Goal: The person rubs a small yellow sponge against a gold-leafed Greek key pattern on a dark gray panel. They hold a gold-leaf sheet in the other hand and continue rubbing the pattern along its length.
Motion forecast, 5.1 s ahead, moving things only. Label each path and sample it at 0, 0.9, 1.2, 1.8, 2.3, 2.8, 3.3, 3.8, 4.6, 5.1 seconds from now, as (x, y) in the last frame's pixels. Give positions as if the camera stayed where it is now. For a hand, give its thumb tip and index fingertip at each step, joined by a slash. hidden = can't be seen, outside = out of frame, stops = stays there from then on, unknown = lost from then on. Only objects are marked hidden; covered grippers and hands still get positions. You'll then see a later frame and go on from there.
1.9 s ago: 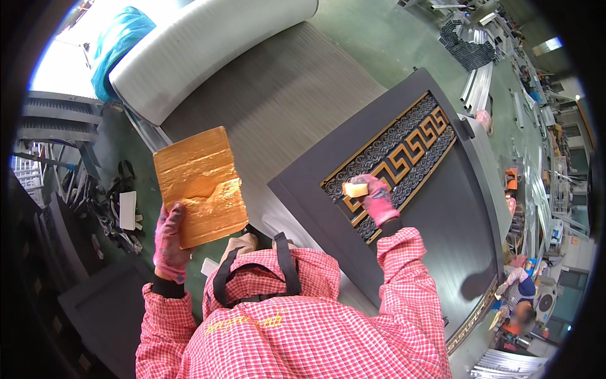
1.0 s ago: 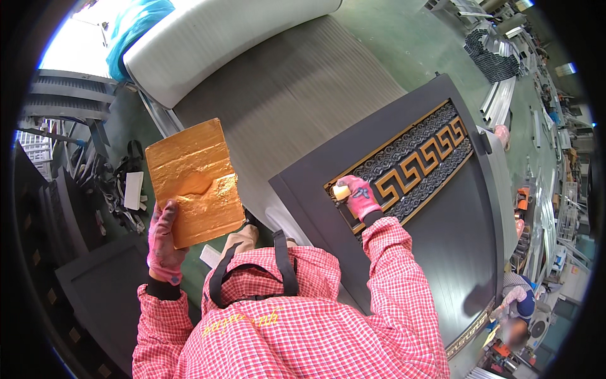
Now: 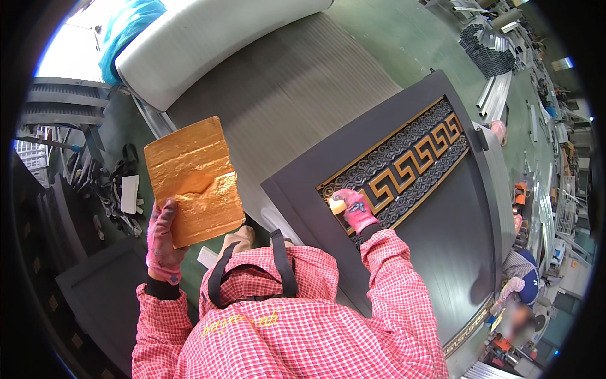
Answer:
gold-coated rectangular sheet: (194, 182) (198, 177) (199, 177) (204, 179) (210, 175) (213, 176) stops
small yellow sponge: (337, 205) (353, 182) (341, 199) (344, 189) (361, 243) (364, 234) (369, 241) (368, 238) (369, 230) (371, 235)
left hand: (169, 200)/(172, 190) (170, 198)/(173, 186) (174, 197)/(177, 184) (177, 198)/(182, 184) (182, 194)/(187, 181) stops
right hand: (346, 203)/(336, 196) (355, 185)/(352, 175) (352, 194)/(346, 185) (353, 191)/(346, 181) (368, 244)/(361, 235) (368, 235)/(365, 227) (372, 239)/(367, 235) (370, 238)/(366, 232) (374, 228)/(369, 224) (373, 231)/(370, 228)

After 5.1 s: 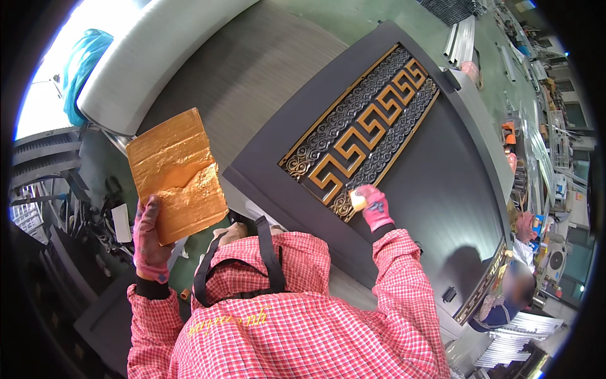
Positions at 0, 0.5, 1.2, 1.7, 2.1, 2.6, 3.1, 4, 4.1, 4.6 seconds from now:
gold-coated rectangular sheet: (177, 176) (174, 178) (178, 177) (208, 175) (214, 172) (206, 170) (185, 188) (183, 185) (182, 185) hidden
small yellow sponge: (358, 200) (343, 205) (355, 199) (352, 161) (251, 169) (289, 134) (311, 163) (313, 169) (325, 145) (328, 143)
left hand: (151, 199)/(157, 186) (150, 202)/(155, 189) (154, 201)/(160, 188) (181, 191)/(185, 176) (186, 185)/(197, 168) (176, 181)/(188, 166) (162, 209)/(168, 196) stops
right hand: (359, 196)/(355, 193) (347, 203)/(339, 199) (359, 197)/(352, 191) (347, 167)/(354, 152) (258, 176)/(244, 155) (296, 142)/(287, 122) (324, 157)/(313, 151) (318, 162)/(310, 157) (330, 145)/(325, 139) (335, 142)/(331, 135)

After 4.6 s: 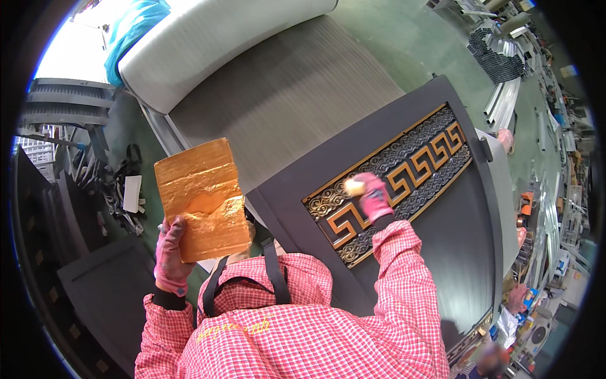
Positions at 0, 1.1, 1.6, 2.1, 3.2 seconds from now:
gold-coated rectangular sheet: hidden (206, 199) (218, 197) (223, 194) (227, 192)
small yellow sponge: (353, 187) (372, 239) (353, 254) (383, 231) (360, 244)
right hand: (359, 187)/(358, 180) (371, 243)/(369, 231) (358, 248)/(351, 245) (382, 231)/(381, 226) (363, 240)/(359, 238)

